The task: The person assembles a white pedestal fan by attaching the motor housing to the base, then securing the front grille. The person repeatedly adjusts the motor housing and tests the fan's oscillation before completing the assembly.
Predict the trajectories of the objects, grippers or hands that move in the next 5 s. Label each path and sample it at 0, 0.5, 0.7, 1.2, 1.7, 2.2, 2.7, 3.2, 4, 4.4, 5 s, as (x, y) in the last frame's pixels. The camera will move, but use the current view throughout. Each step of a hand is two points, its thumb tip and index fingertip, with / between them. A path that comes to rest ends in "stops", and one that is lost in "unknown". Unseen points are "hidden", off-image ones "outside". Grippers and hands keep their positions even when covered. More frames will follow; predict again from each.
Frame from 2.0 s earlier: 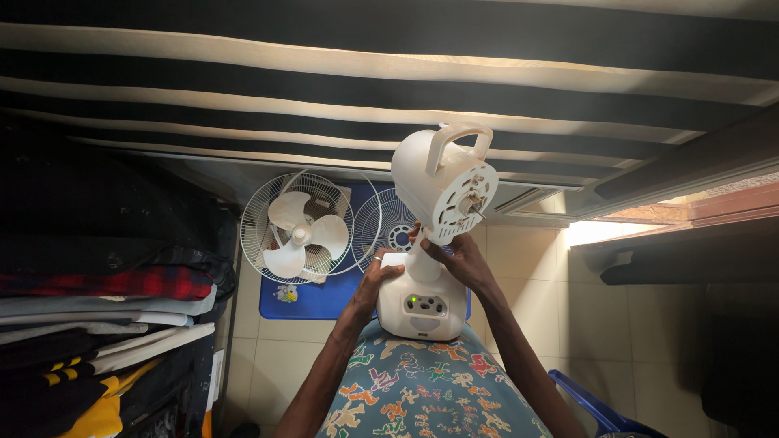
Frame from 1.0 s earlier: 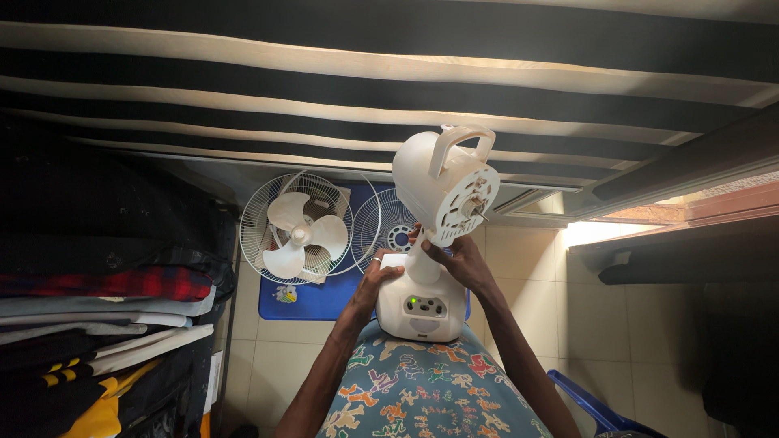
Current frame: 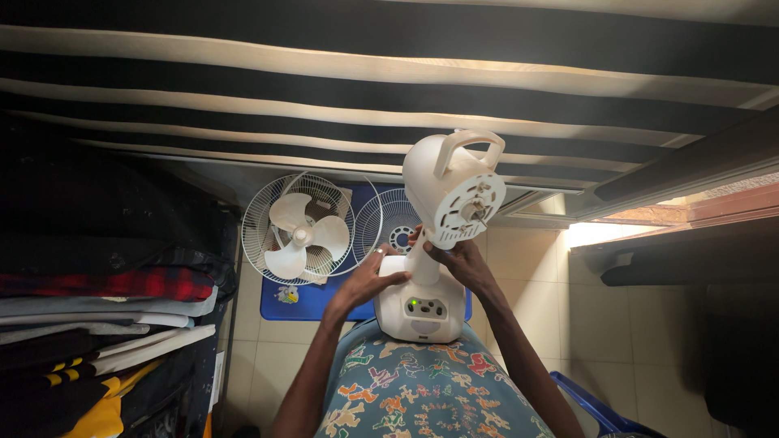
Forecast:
white fan body with motor and base: (430, 247) (428, 250) (426, 252) (419, 245) (422, 246) (425, 254) (426, 254) (415, 255) (373, 279) (378, 276) (409, 260)
white wire rear grille with open hub: (403, 238) (403, 238) (403, 238) (403, 238) (403, 238) (403, 238) (403, 238) (403, 238) (419, 236) (419, 234) (504, 272)
left hand: (410, 277)/(400, 260) (438, 272)/(436, 242) (436, 273)/(431, 251) (431, 269)/(415, 244) (432, 272)/(415, 250) (436, 271)/(421, 258) (436, 270)/(423, 252) (427, 276)/(410, 259) (401, 282)/(382, 280) (406, 282)/(389, 279) (431, 277)/(422, 262)
right hand: (425, 248)/(420, 233) (424, 257)/(424, 236) (431, 259)/(433, 234) (434, 315)/(436, 307) (435, 317)/(436, 307) (502, 170)/(502, 155) (472, 165)/(480, 149) (469, 163)/(468, 145) (448, 257)/(449, 271) (454, 256)/(449, 262) (549, 319)/(538, 321)

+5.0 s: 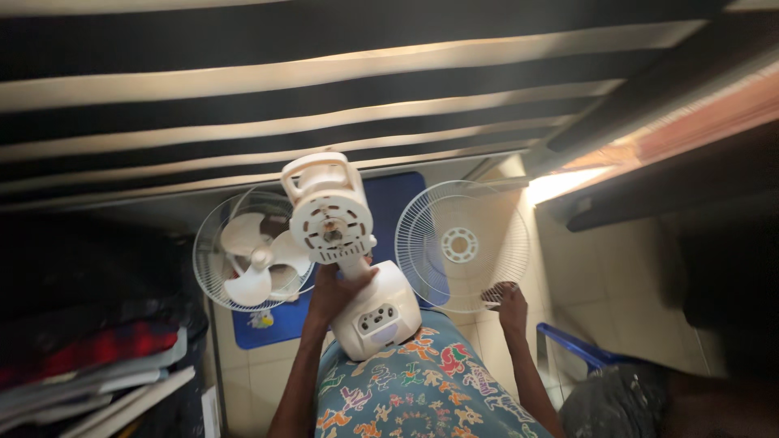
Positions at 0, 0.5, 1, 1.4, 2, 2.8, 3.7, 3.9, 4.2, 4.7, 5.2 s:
white fan body with motor and base: (349, 262) (356, 263) (355, 260) (358, 250) (354, 254) (359, 249) stops
white wire rear grille with open hub: (459, 245) (547, 277) (539, 261) (501, 233) (357, 218) (364, 208) (351, 216) (353, 213) stops
left hand: (374, 274)/(364, 260) (376, 268)/(374, 258) (374, 262)/(369, 252) (370, 260)/(366, 250) stops
right hand: (507, 281)/(499, 284) (492, 296)/(481, 289) (472, 258)/(454, 250) (547, 258)/(558, 239) (439, 242)/(443, 234) (417, 257)/(426, 252) (439, 147)/(433, 148) (430, 134)/(425, 137) stops

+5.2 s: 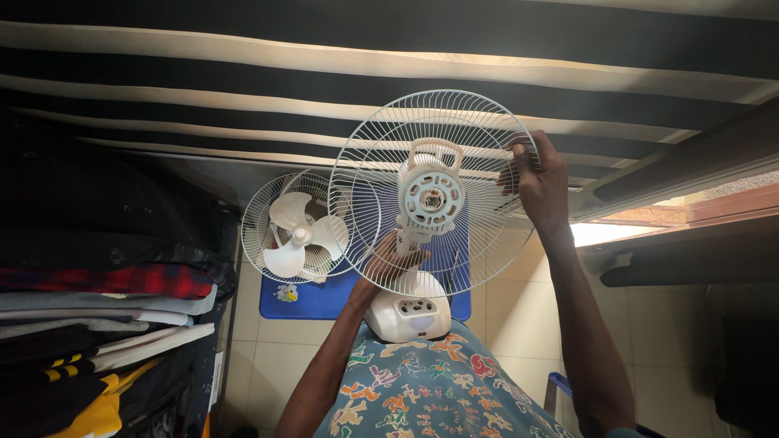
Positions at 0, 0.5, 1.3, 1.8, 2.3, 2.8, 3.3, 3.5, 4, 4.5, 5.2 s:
white fan body with motor and base: (413, 242) (413, 243) (407, 247) (399, 255) (389, 258) (390, 266) (397, 271) (396, 270) (382, 263) stops
white wire rear grille with open hub: (432, 197) (431, 198) (417, 198) (402, 205) (385, 211) (385, 227) (393, 231) (392, 231) (379, 225) (388, 218) (385, 219)
white plastic locking nut: hidden hidden hidden hidden hidden hidden hidden (425, 254) (472, 242) (479, 227) (458, 216)
left hand: (428, 259)/(417, 242) (427, 260)/(416, 237) (419, 263)/(413, 246) (402, 273)/(403, 255) (392, 275)/(397, 260) (397, 277)/(398, 262) (412, 287)/(416, 270) (411, 290)/(412, 271) (393, 266)/(393, 259) (403, 270)/(403, 260) (403, 277)/(393, 255)
right hand: (516, 143)/(507, 146) (514, 146)/(510, 147) (414, 213)/(418, 191) (398, 222)/(399, 200) (506, 194)/(504, 198) (399, 237)/(394, 229) (409, 257)/(403, 247) (413, 258)/(427, 231) (468, 248)/(481, 237) (495, 234)/(476, 221) (479, 220)/(447, 202)

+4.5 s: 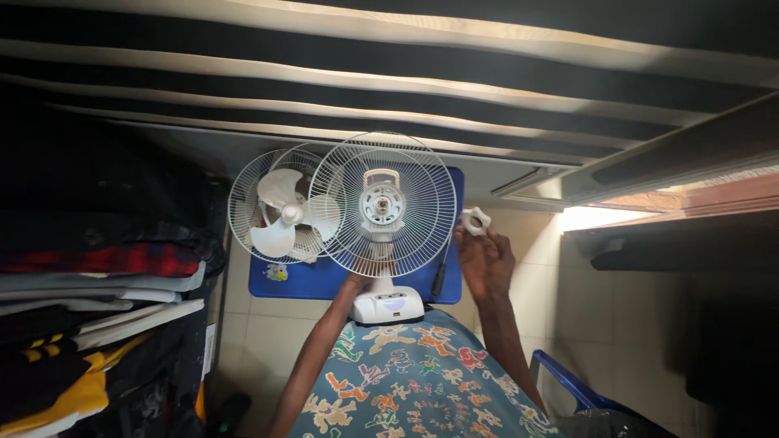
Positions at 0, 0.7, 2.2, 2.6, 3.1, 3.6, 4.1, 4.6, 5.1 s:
white wire rear grille with open hub: (382, 204) (379, 205) (386, 204) (393, 202) stops
white plastic locking nut: (476, 220) (457, 213) (434, 225) (406, 212) (400, 206) (395, 206) stops
left hand: (396, 258)/(396, 247) (396, 264)/(386, 242) (398, 264)/(393, 245) (395, 258)/(393, 238) (392, 248)/(396, 237) (396, 251)/(397, 239) (397, 256)/(397, 238) (399, 256)/(398, 237) (399, 239)/(399, 222)
right hand: (492, 229)/(473, 213) (479, 219)/(445, 197) (429, 243)/(444, 210) (397, 224)/(404, 196) (386, 219)/(393, 191) (380, 219)/(391, 191) (385, 218)/(397, 190) (386, 219)/(395, 191) (375, 216)/(401, 194)

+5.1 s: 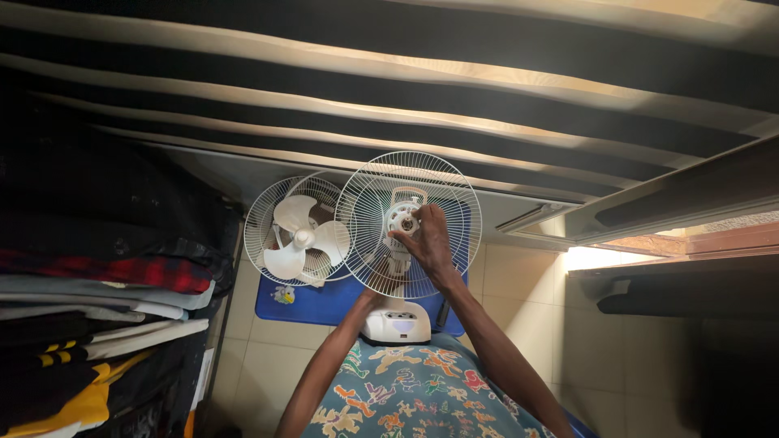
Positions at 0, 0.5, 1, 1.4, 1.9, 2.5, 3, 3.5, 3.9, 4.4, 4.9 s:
white wire rear grille with open hub: (408, 223) (400, 227) (397, 228) (394, 225) (401, 226) (406, 226) (413, 218) (413, 212) stops
white plastic locking nut: (408, 224) (400, 228) (399, 230) (394, 227) (401, 226) (406, 226) (411, 221) (413, 214) (420, 205) stops
left hand: (409, 262)/(409, 246) (409, 264)/(401, 240) (408, 271)/(398, 242) (404, 269)/(397, 254) (401, 267)/(400, 259) (379, 279)/(382, 265) (360, 273)/(356, 254) (440, 232)/(415, 196) (436, 223)/(434, 192) (430, 223)/(422, 195) (431, 233)/(412, 194)
right hand: (388, 237)/(414, 217) (392, 243)/(413, 230) (395, 247)/(400, 220) (400, 243)/(409, 235) (406, 280)/(408, 260) (403, 277)/(408, 257) (411, 281)/(403, 259) (410, 263)/(411, 250) (413, 261)/(408, 252) stops

